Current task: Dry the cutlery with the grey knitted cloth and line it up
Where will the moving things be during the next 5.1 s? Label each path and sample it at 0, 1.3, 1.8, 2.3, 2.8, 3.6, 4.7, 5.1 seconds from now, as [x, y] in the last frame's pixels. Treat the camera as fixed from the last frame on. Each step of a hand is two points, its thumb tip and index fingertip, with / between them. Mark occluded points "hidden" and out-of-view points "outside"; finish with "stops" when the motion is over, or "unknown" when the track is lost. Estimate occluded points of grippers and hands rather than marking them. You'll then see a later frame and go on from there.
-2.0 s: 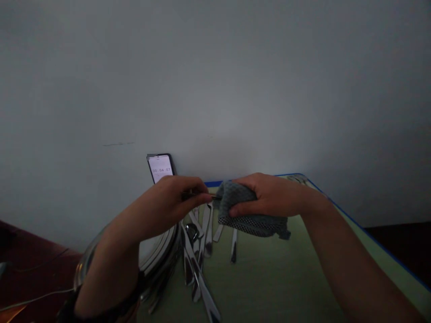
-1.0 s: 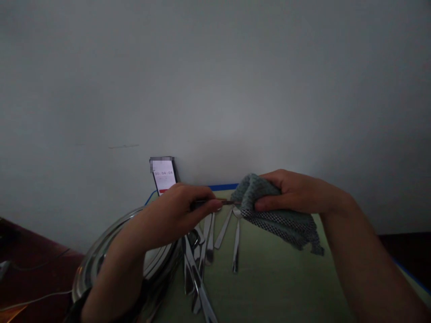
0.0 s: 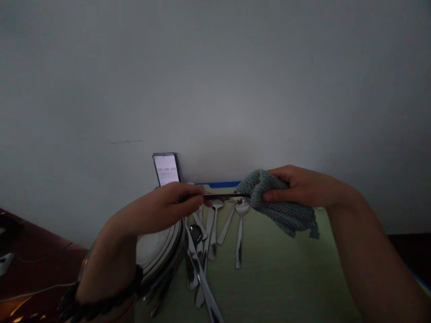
grey knitted cloth: [276, 203] [271, 194] [270, 194] [268, 193] [261, 190] [256, 206] [250, 217] [272, 207]
steel spoon: [229, 196] [228, 183] [227, 183] [226, 183] [223, 186] [222, 192] [227, 200] [231, 199]
left hand: [206, 201]/[210, 207] [219, 188]/[213, 193] [219, 188]/[220, 188] [220, 187]/[219, 190] [212, 187]/[210, 199] [213, 192]/[210, 195] [227, 205]/[228, 213] [207, 200]/[210, 204]
right hand: [263, 204]/[247, 196] [256, 194]/[255, 189] [257, 194]/[257, 189] [254, 194]/[255, 190] [251, 195]/[246, 190] [240, 199]/[241, 199] [233, 214]/[232, 216] [257, 202]/[249, 203]

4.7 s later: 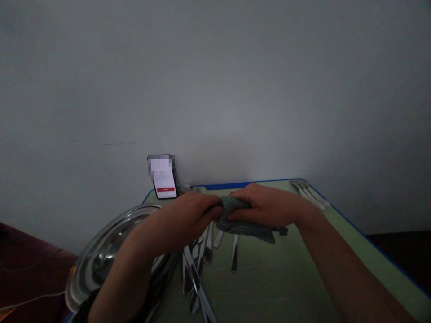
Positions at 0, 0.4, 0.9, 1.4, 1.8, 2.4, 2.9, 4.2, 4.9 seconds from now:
grey knitted cloth: [245, 223] [267, 212] [252, 162] [239, 174] [231, 208] [243, 206] [265, 196] [263, 202] [259, 212]
steel spoon: [222, 205] [227, 205] [240, 186] [240, 161] [211, 194] [226, 189] [236, 185] [223, 205] [230, 204]
left hand: [223, 211]/[224, 219] [202, 206]/[205, 210] [236, 208]/[231, 223] [218, 197]/[215, 214] [204, 183]/[205, 191] [212, 175]/[210, 184] [212, 175]/[211, 180] [213, 216]/[210, 207] [212, 217]/[221, 186]
right hand: [228, 220]/[227, 221] [252, 207]/[245, 208] [258, 143]/[252, 147] [236, 156]/[234, 168] [222, 202]/[227, 211] [231, 200]/[233, 206] [249, 191]/[245, 197] [249, 202]/[251, 202] [238, 206]/[241, 213]

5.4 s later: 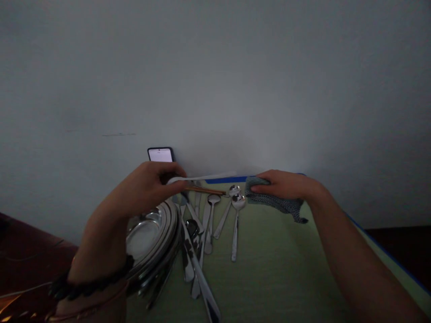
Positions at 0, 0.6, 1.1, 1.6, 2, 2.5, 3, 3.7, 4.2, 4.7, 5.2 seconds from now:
grey knitted cloth: [273, 198] [239, 234] [239, 234] [239, 234] [239, 234] [239, 234] [239, 234] [276, 206] [266, 213] [267, 216] [268, 217]
steel spoon: [203, 178] [226, 186] [263, 180] [287, 189] [290, 189] [307, 196] stops
left hand: [190, 184]/[187, 187] [204, 169]/[214, 190] [232, 181]/[228, 182] [277, 229]/[273, 222] [274, 225]/[274, 220] [268, 221]/[270, 217] [256, 204]/[259, 207] [218, 201]/[223, 199] unknown
right hand: [250, 191]/[254, 196] [235, 194]/[234, 201] [255, 187]/[247, 190] [290, 198]/[276, 188] [287, 195]/[278, 190] [287, 207]/[285, 195] [285, 208]/[284, 194] [279, 217]/[278, 212] [272, 223]/[271, 207] [273, 225]/[270, 210] [274, 226]/[268, 211]

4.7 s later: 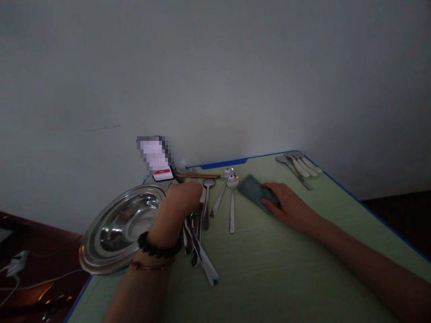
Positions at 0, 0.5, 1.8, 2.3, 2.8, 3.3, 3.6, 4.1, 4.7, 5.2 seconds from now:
grey knitted cloth: [258, 193] [258, 193] [255, 187] [252, 186] [249, 188] [262, 178] [242, 179] [234, 179] [238, 184] [237, 184]
right hand: [264, 200]/[261, 187] [265, 201]/[260, 188] [253, 198]/[246, 186] [263, 181]/[258, 178] [260, 188]/[256, 185] [261, 167]/[258, 169] [247, 172]/[239, 170] [236, 180]/[235, 169] [240, 174]/[235, 175] [238, 181]/[235, 177]

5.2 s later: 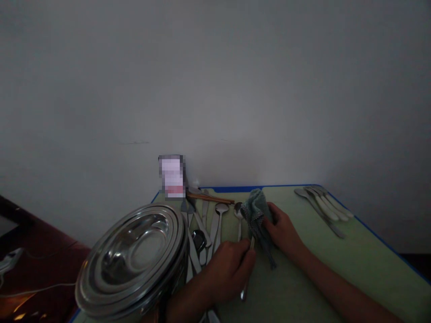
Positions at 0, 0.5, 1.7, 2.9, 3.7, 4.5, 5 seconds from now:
grey knitted cloth: [258, 218] [260, 219] [261, 224] [260, 224] [262, 224] [265, 225] [266, 222]
right hand: [258, 214]/[254, 208] [263, 209]/[255, 208] [263, 210]/[257, 211] [257, 210]/[251, 208] [261, 206]/[255, 213] [257, 209]/[255, 212] [263, 203]/[258, 211]

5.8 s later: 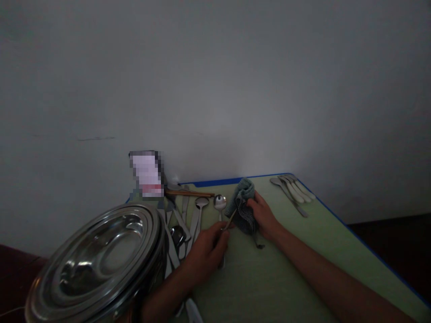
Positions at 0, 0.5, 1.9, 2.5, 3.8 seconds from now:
grey knitted cloth: [243, 206] [242, 209] [242, 206] [255, 208] [231, 165]
steel spoon: [230, 220] [230, 219] [229, 211] [209, 194] [209, 176]
left hand: [229, 232]/[235, 230] [229, 232]/[233, 221] [223, 224]/[224, 223] [193, 201]/[193, 214] [204, 184]/[198, 205]
right hand: [244, 202]/[240, 194] [242, 195]/[238, 199] [241, 199]/[238, 194] [236, 205]/[232, 209] [236, 144]/[227, 148]

